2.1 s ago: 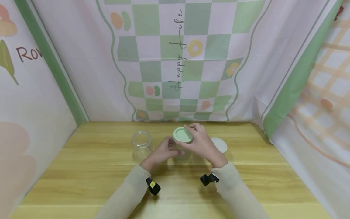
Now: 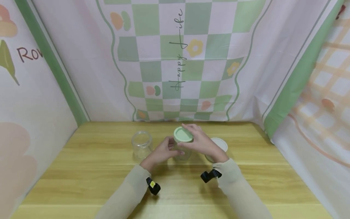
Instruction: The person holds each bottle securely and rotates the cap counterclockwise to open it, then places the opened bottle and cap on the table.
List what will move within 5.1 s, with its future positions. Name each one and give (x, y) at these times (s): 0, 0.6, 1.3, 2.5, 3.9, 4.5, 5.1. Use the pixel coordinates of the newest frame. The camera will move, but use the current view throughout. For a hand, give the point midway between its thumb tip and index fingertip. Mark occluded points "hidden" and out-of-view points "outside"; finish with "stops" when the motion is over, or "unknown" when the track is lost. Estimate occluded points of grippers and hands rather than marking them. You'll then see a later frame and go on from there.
green jar lid: (184, 134) (185, 133) (188, 138) (190, 150) (185, 177) stops
right hand: (187, 133) (188, 132) (190, 135) (194, 150) (191, 176) (190, 178) (192, 172)

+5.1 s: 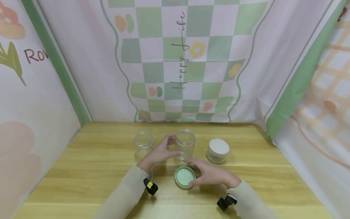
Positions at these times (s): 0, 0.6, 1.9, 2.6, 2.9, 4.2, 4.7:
left hand: (186, 143) (187, 137) (220, 147) (222, 154) (222, 153) (223, 151) (223, 150)
right hand: (193, 172) (200, 159) (223, 145) (224, 144) (223, 144) (222, 144) (222, 146)

